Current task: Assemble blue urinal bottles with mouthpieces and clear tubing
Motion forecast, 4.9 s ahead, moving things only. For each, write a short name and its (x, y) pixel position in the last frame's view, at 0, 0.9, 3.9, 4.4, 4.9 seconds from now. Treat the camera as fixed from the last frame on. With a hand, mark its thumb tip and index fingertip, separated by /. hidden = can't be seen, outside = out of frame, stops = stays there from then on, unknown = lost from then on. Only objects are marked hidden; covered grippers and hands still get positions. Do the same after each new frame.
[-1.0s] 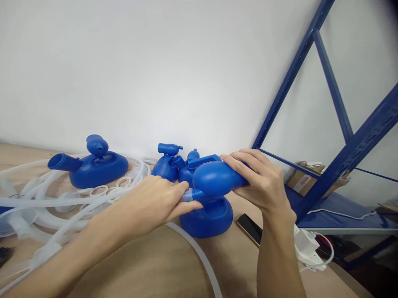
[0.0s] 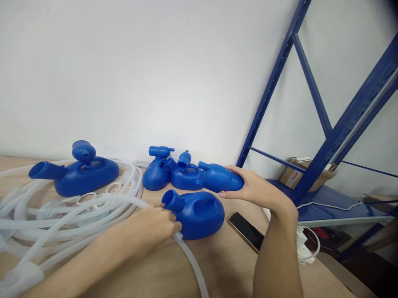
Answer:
blue urinal mouthpiece: (220, 178) (212, 182) (165, 172) (163, 162) (154, 155)
clear plastic tube: (134, 200) (132, 225) hidden hidden hidden
white plastic ring: hidden (229, 175) (196, 170) (192, 158) (182, 150)
left hand: (165, 234)/(171, 238) (183, 265)/(187, 258) (162, 186)/(168, 165) (164, 174)/(165, 152) (155, 168)/(153, 145)
right hand: (221, 191)/(217, 174) (214, 187)/(216, 169) (174, 173)/(189, 163) (192, 154)/(203, 142) (171, 174)/(174, 167)

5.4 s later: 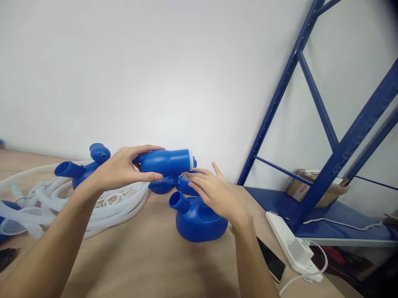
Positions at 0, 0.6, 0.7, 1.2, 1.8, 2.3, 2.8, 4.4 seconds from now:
blue urinal mouthpiece: (164, 162) (165, 170) (164, 170) (155, 169) (85, 152) (99, 167) hidden (192, 170)
white plastic ring: (191, 160) (194, 168) (193, 168) (184, 170) (112, 149) (126, 166) (128, 166) hidden
left hand: (165, 174)/(165, 152) (165, 183)/(169, 156) (162, 184)/(167, 157) (148, 182)/(156, 153) (95, 157)/(83, 148) (97, 170)/(96, 157) unknown
right hand: (191, 183)/(180, 179) (183, 184)/(181, 188) (183, 185)/(180, 188) (168, 191)/(166, 192) (117, 170)/(115, 173) (120, 165)/(126, 161) (123, 157)/(122, 159) unknown

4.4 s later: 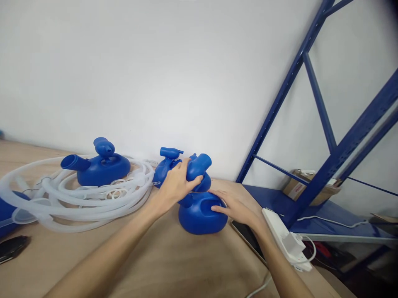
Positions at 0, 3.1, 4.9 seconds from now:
blue urinal mouthpiece: (197, 167) (234, 172) (234, 172)
blue urinal bottle: hidden (93, 251) (186, 215)
blue urinal mouthpiece: hidden (141, 197) (193, 187)
left hand: (201, 174)/(192, 160) (90, 188)/(85, 173) (118, 188)/(120, 188)

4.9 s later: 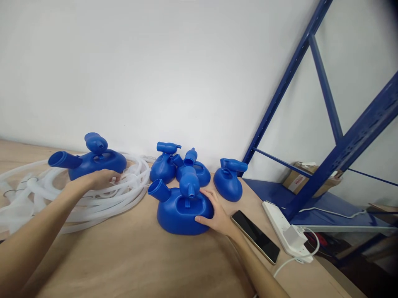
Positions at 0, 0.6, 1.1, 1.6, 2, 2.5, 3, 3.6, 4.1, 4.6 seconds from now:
white plastic ring: hidden (106, 189) (129, 165) (152, 193) (146, 175) (151, 189) (157, 186) (159, 190) (147, 187) (148, 186)
white plastic ring: hidden (109, 182) (134, 159) (156, 179) (151, 172) (153, 185) (157, 181) (160, 190) (154, 179) (163, 180)
left hand: (113, 185)/(116, 185) (113, 181)/(106, 183) (134, 159)/(131, 160) (157, 188)/(162, 180) (153, 168)/(156, 168) (153, 184)/(164, 181) (160, 181)/(169, 182) (166, 186)/(171, 190) (162, 172)/(167, 182) (167, 172)/(167, 186)
right hand: (195, 218)/(198, 190) (195, 219)/(198, 190) (195, 218)/(199, 191) (195, 218)/(199, 191) (195, 217)/(199, 191) (195, 216)/(200, 191) (196, 217)/(200, 193) (192, 219)/(200, 192) (204, 203)/(204, 174) (180, 190)/(186, 170)

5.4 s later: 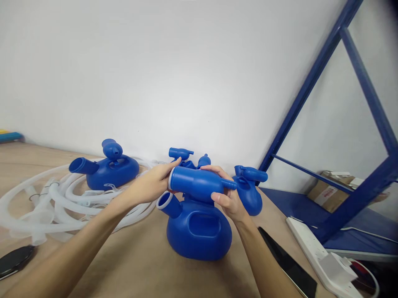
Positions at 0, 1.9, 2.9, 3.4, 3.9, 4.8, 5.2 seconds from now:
blue urinal bottle: (198, 231) (198, 231) (198, 231) (195, 227) (193, 225) (197, 221) (198, 223)
blue urinal mouthpiece: (199, 183) (184, 180) (207, 201) (214, 206) (222, 205) stops
white plastic ring: (171, 179) (164, 171) (195, 209) (209, 219) (225, 223) stops
clear plastic tube with cap: hidden hidden hidden hidden hidden (87, 172) (98, 177)
left hand: (180, 174)/(185, 160) (185, 169)/(173, 166) (201, 219)/(205, 186) (224, 238)/(218, 194) (195, 182)/(192, 168) (164, 180)/(156, 164) (174, 187)/(167, 178)

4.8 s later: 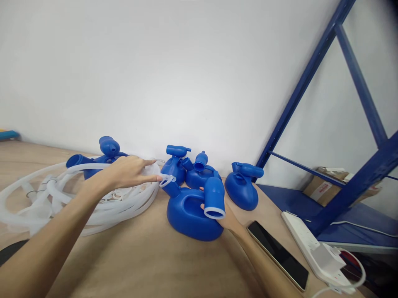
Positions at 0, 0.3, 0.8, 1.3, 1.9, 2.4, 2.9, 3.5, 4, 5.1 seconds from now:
clear plastic tube with cap: (84, 166) (95, 172) (110, 172) (109, 174) (112, 172) (114, 168) (110, 169) stops
left hand: (161, 175)/(153, 161) (171, 181)/(164, 173) (174, 174)/(180, 179) (170, 179)/(172, 184) (173, 179)/(173, 182) (181, 191)/(184, 192) (181, 191)/(178, 191) (179, 190)/(183, 190) (182, 191)/(181, 191) (177, 189)/(177, 189)

